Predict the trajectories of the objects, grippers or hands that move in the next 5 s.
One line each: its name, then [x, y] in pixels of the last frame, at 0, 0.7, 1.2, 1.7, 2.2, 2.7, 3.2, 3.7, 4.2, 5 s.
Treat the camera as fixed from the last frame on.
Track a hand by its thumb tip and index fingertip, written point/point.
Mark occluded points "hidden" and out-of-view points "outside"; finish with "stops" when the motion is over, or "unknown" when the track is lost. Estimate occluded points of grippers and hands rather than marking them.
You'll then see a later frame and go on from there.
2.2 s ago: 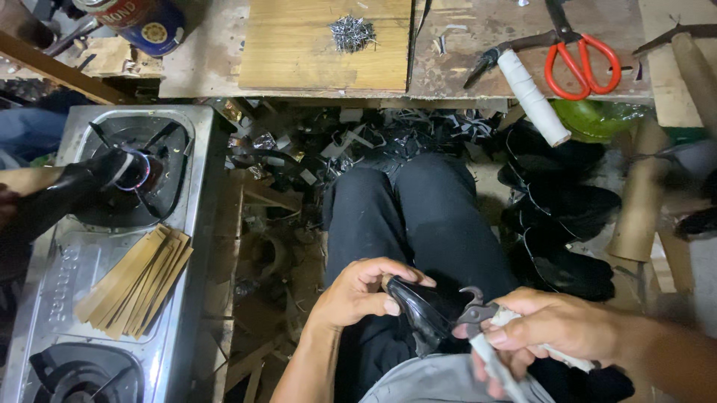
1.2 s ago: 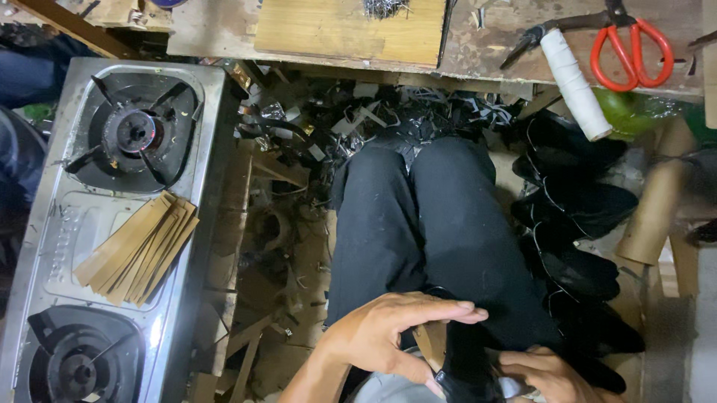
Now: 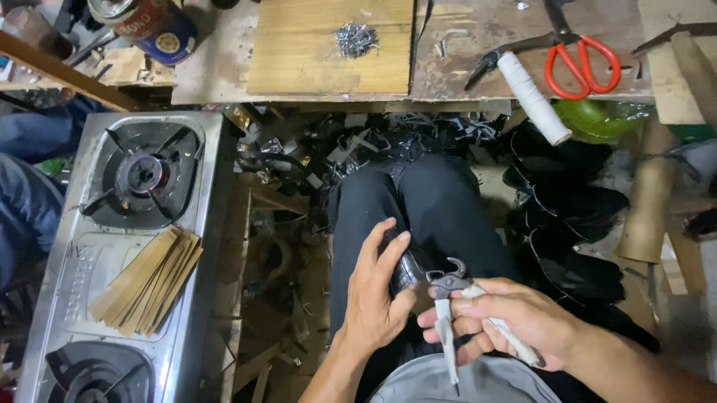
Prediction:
black shoe on a wooden last: [410, 274] [421, 265] [440, 260] [440, 249] [440, 245] [409, 230] [109, 170] [72, 157] [282, 227] [397, 199]
pincers with white-wrapped handles: [462, 302] [460, 299] [504, 286] [480, 274] [508, 266] [488, 285] [453, 265] [438, 203] [436, 205] [415, 244]
left hand: [409, 286]/[404, 235] [420, 280]/[411, 225] [440, 295]/[445, 227] [441, 265]/[431, 212] [442, 278]/[409, 212] [383, 277]/[400, 248] [135, 202]/[132, 198] [119, 199]/[26, 168] [271, 286]/[256, 241] [374, 239]/[369, 209]
right hand: [468, 301]/[432, 296] [458, 308]/[436, 289] [496, 300]/[496, 297] [469, 282]/[462, 272] [505, 271]/[500, 275] [491, 289]/[476, 283] [447, 263]/[441, 251] [429, 201]/[423, 198] [419, 217]/[415, 209] [419, 255]/[407, 233]

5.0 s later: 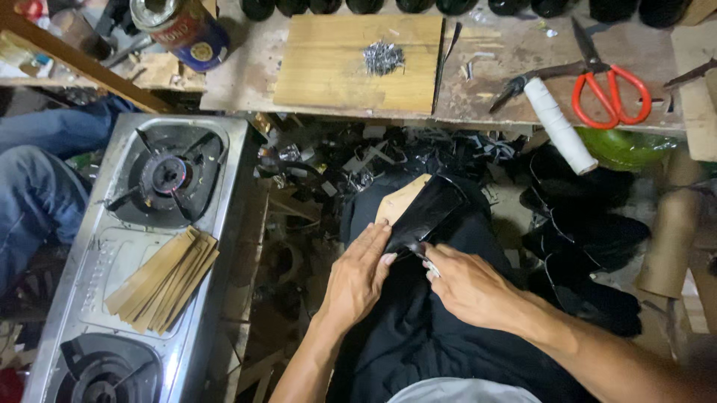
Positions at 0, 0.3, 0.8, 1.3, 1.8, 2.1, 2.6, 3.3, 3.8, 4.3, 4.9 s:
black shoe on a wooden last: [414, 218] [421, 216] [425, 218] [426, 212] [435, 208] [438, 213] [434, 219] [430, 221] [417, 227] [420, 222] [422, 216]
pincers with white-wrapped handles: [430, 264] [418, 256] [423, 251] [439, 246] [445, 241] [460, 253] [476, 242] [466, 235] [460, 241] [461, 264] [449, 255]
left hand: [389, 257]/[386, 227] [395, 238]/[396, 215] [398, 237]/[408, 215] [412, 232]/[417, 205] [429, 221]/[427, 194] [430, 227]/[430, 198] [425, 231]/[426, 202] [423, 226]/[427, 189] [405, 223]/[410, 201] [399, 252]/[398, 208] [403, 250]/[400, 200]
right hand: [434, 276]/[422, 253] [438, 268]/[429, 244] [436, 269]/[426, 238] [451, 257]/[445, 234] [458, 252]/[454, 222] [458, 254]/[447, 252] [470, 251]/[465, 230] [465, 236]/[475, 232] [456, 243]/[469, 250] [441, 255]/[448, 247] [432, 249]/[439, 237]

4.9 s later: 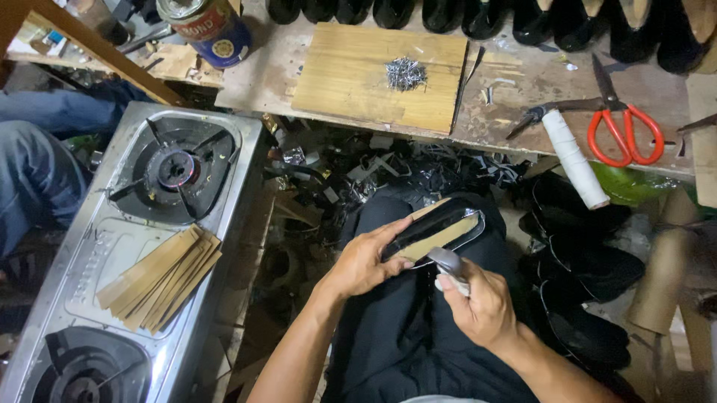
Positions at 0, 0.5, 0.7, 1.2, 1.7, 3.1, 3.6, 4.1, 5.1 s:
black shoe on a wooden last: [428, 235] [430, 230] [434, 231] [445, 230] [426, 231] [440, 233] stops
pincers with white-wrapped handles: [454, 278] [430, 268] [437, 272] [440, 291] [461, 295] [451, 275] [456, 260] [458, 272] [476, 263]
left hand: [406, 268]/[408, 217] [404, 263]/[407, 211] [405, 267]/[410, 214] [474, 222]/[473, 184] [391, 270]/[401, 233] [413, 261]/[429, 227] [419, 254]/[427, 220] [435, 251]/[436, 213] [430, 252]/[433, 204]
right hand: [437, 270]/[444, 258] [428, 278]/[440, 275] [433, 276]/[446, 268] [439, 296]/[439, 279] [458, 295]/[451, 295] [450, 284]/[438, 275] [474, 285]/[463, 242] [457, 282]/[457, 276] [466, 267]/[471, 266]

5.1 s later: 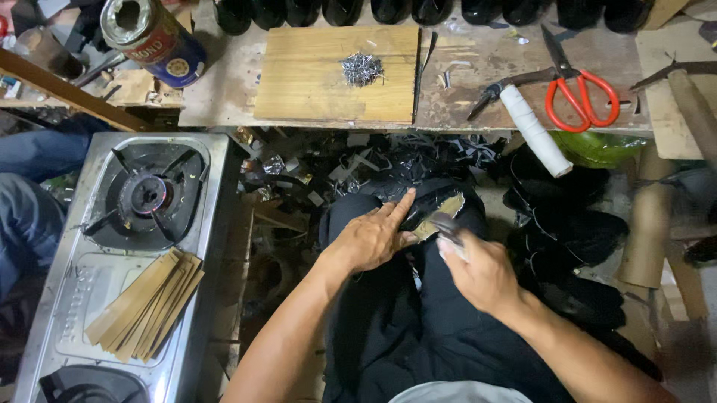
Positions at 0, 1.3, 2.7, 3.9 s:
black shoe on a wooden last: [420, 221] [409, 216] [405, 214] [435, 295]
pincers with white-wrapped handles: [454, 243] [456, 223] [461, 231] [470, 276]
left hand: [410, 239]/[407, 191] [354, 245]/[359, 220] outside [436, 264]/[418, 214]
right hand: [444, 248]/[450, 246] [455, 230]/[457, 231] [456, 234]/[464, 245] [471, 286]/[474, 285]

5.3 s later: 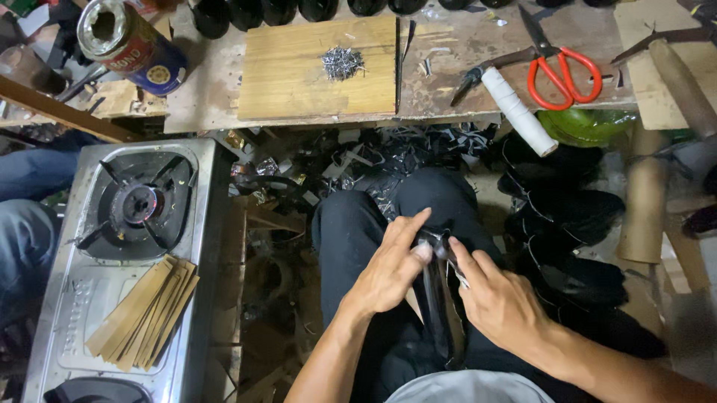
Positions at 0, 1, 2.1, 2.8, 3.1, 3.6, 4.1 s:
black shoe on a wooden last: [437, 302] [434, 303] [430, 297] [430, 301] [379, 254] [376, 250] [377, 241]
pincers with white-wrapped handles: [455, 269] [466, 278] [499, 317] [440, 275] [414, 267] [398, 260] [383, 275]
left hand: [424, 251]/[426, 214] [418, 250]/[423, 230] [392, 223]/[411, 229] [380, 226]/[402, 232] [346, 239]/[358, 223] [366, 250]/[358, 220] [356, 248]/[351, 222]
right hand: [464, 285]/[455, 237] [460, 284]/[454, 267] [455, 296]/[458, 285] [439, 284]/[448, 283] [418, 273]/[424, 278] [419, 272]/[400, 227] [399, 281]/[385, 244]

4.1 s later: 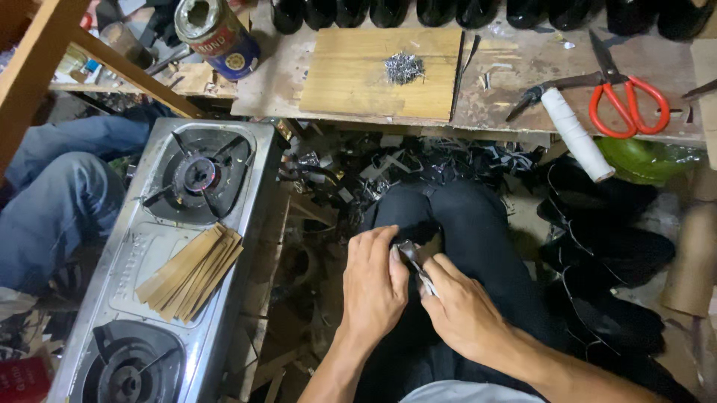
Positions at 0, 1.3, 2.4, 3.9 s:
black shoe on a wooden last: [412, 249] [416, 250] [453, 233] [444, 230]
pincers with white-wrapped handles: [423, 280] [414, 301] [490, 349] [490, 349]
hammer with white-wrapped handle: [572, 129] [572, 129] [572, 129] [488, 300]
left hand: [395, 251]/[393, 226] [389, 267]/[396, 244] [419, 267]/[415, 229] [414, 266]/[390, 220]
right hand: [429, 290]/[421, 252] [420, 307]/[415, 274] [566, 164]/[583, 137] [452, 304]/[453, 286]

